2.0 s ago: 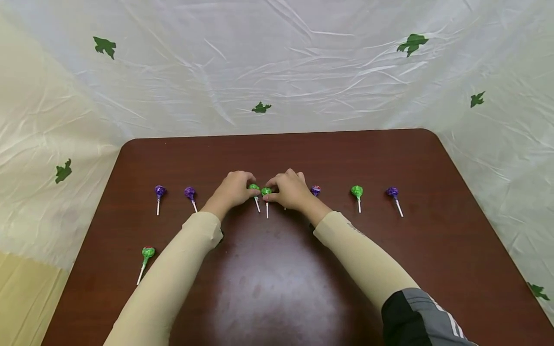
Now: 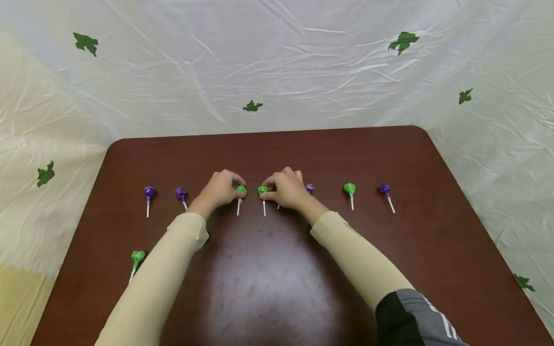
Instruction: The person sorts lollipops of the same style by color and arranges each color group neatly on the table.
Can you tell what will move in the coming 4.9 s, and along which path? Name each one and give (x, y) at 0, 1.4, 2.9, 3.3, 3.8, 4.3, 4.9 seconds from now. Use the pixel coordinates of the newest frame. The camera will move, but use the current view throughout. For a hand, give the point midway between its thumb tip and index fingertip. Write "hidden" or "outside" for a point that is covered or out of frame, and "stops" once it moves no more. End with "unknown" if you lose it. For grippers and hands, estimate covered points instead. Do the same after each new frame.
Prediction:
green lollipop: (241, 193) (235, 243) stops
green lollipop: (263, 194) (263, 194) (265, 202) (270, 234) (273, 248) stops
left hand: (256, 190) (250, 237) (250, 240) stops
right hand: (270, 192) (270, 192) (271, 199) (278, 230) (280, 246) stops

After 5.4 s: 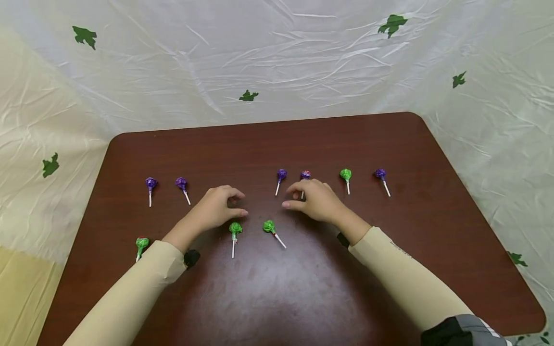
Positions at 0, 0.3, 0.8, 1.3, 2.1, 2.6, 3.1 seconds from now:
left hand: (257, 205) (273, 183) (289, 169) (294, 174) stops
right hand: (294, 200) (312, 174) stops

